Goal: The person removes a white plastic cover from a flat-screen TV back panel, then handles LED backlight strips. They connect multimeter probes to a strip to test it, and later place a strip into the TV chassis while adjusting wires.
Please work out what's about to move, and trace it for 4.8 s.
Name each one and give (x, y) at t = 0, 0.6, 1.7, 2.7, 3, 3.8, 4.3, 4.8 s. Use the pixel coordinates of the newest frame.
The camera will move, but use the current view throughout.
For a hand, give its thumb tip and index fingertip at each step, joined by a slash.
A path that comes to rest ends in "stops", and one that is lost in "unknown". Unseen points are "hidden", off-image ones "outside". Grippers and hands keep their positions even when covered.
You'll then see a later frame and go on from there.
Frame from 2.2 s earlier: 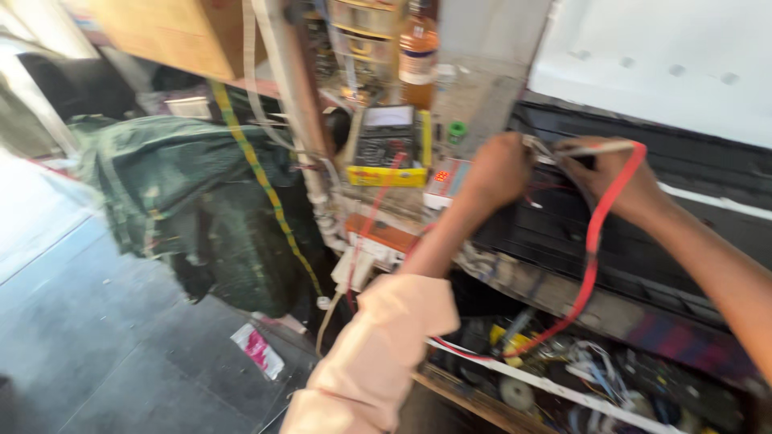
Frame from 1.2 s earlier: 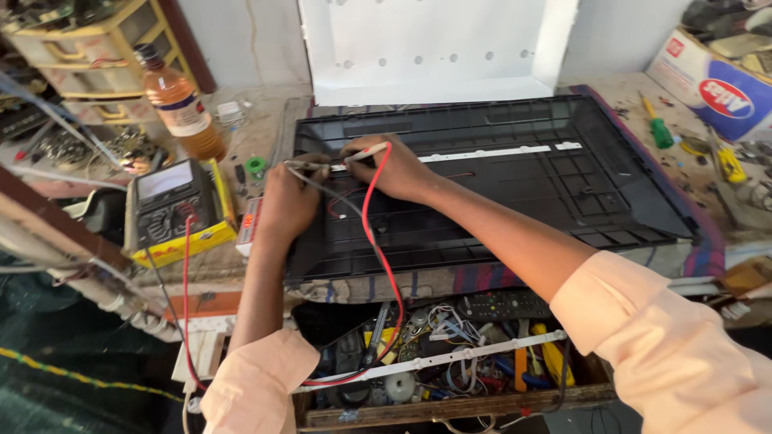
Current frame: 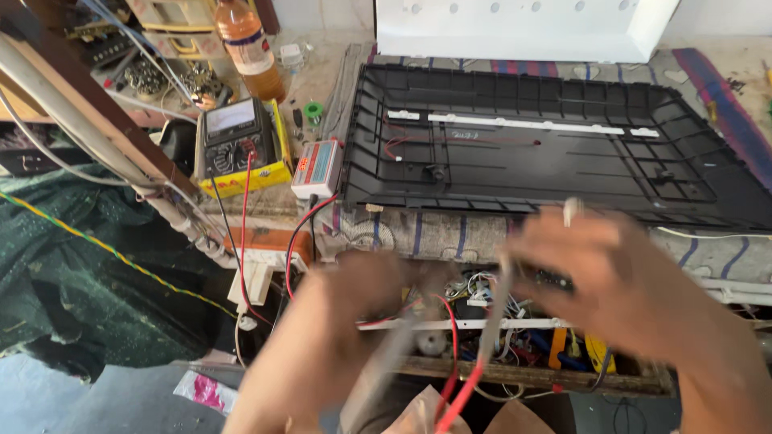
red-tipped test probe with red lead: (495, 313) (463, 401) (450, 363) (459, 363) (459, 368) (458, 371) (459, 370) (473, 352)
black-tipped test probe with black lead: (392, 350) (403, 394) stops
left hand: (409, 337)/(424, 286) (413, 374)/(427, 329) (408, 344)/(418, 326) (380, 90)/(383, 83) (382, 101)/(383, 101) (372, 110)/(375, 106) (374, 114)/(377, 110) (397, 122)/(391, 115)
right hand: (508, 289)/(503, 268) (495, 369)/(495, 353) (487, 347)/(488, 334) (487, 341)/(488, 327) (484, 345)/(485, 325) (485, 348)/(486, 327) (483, 345)/(486, 323) (492, 345)/(485, 313)

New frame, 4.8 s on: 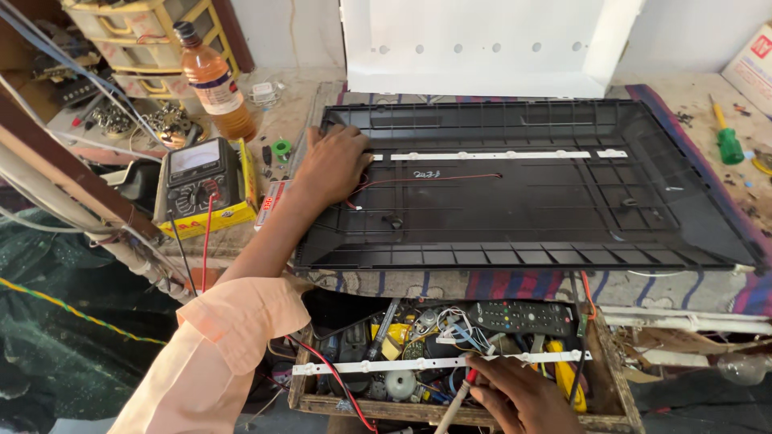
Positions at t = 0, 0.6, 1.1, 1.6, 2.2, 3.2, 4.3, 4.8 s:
left hand: (370, 158)/(364, 151) (354, 158)/(363, 145) (354, 156)/(361, 150) (351, 159)/(360, 143) (360, 157)/(365, 151) stops
right hand: (476, 391)/(468, 355) (487, 241)/(467, 224) (397, 153)/(386, 149) (388, 153)/(378, 147) (385, 150)/(382, 138) (388, 152)/(383, 144) (385, 147)/(391, 145) (385, 146)/(394, 142)

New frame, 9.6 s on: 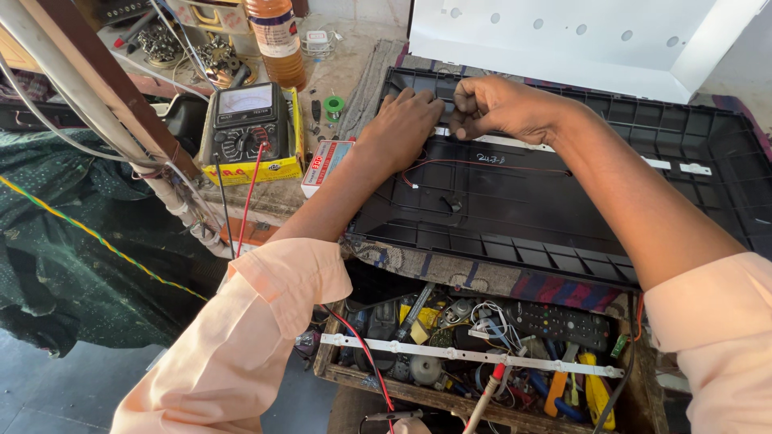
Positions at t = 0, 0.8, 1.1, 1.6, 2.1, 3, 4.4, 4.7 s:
white LED backlight strip: (540, 147) (540, 147) (573, 151) (617, 155) (608, 132) (666, 146) (700, 149) (712, 149)
left hand: (423, 131)/(434, 112) (421, 127)/(434, 108) (416, 131)/(434, 106) (417, 127)/(435, 105) (425, 124)/(438, 104) (456, 131)/(445, 120) (457, 129)/(452, 119) (458, 129)/(451, 120)
right hand: (461, 131)/(467, 114) (445, 134)/(464, 125) (447, 132)/(464, 121) (453, 123)/(463, 119) (461, 110)/(458, 102) (680, 164)/(688, 161) (693, 196)/(680, 175) (681, 176)/(682, 169)

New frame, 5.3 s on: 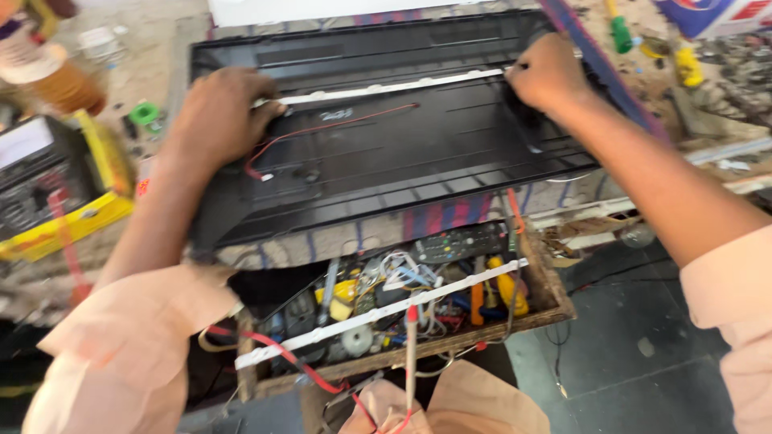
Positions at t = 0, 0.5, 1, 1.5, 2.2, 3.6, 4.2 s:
white LED backlight strip: (392, 88) (400, 87) (401, 84) (403, 85) (405, 73) (410, 84) (409, 85)
left hand: (280, 106)/(272, 97) (281, 112)/(271, 100) (279, 111)/(267, 102) (285, 109)/(275, 103) (286, 99)/(279, 100) (296, 106)/(286, 94) (295, 110)/(287, 95)
right hand: (509, 72)/(524, 74) (519, 66)/(539, 58) (525, 65)/(548, 51) (514, 76)/(541, 52) (530, 52)/(531, 41) (518, 60)/(521, 52) (516, 61)/(519, 50)

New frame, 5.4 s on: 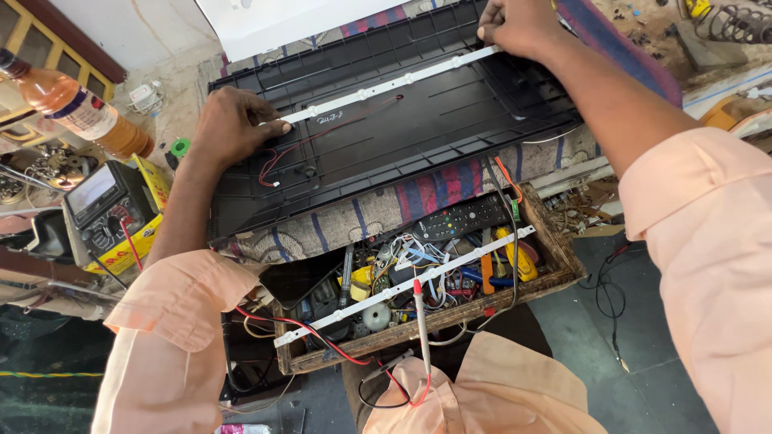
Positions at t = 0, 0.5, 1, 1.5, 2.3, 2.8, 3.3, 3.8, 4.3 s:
white LED backlight strip: (387, 86) (383, 80) (356, 91) (443, 120) (381, 187) (386, 205) (377, 182) (424, 205) (421, 195)
left hand: (284, 129)/(273, 116) (275, 118)/(275, 110) (248, 111)/(248, 104) (249, 125)/(260, 110) (289, 144)/(291, 149) (314, 155)/(313, 163) (319, 160)/(319, 171) stops
right hand: (481, 35)/(485, 31) (478, 45)/(478, 30) (478, 91)/(471, 65) (584, 148)/(583, 138) (455, 250)/(460, 217) (377, 223)/(350, 174) (341, 173)/(329, 160) (320, 164)/(305, 161) (332, 149)/(310, 155)

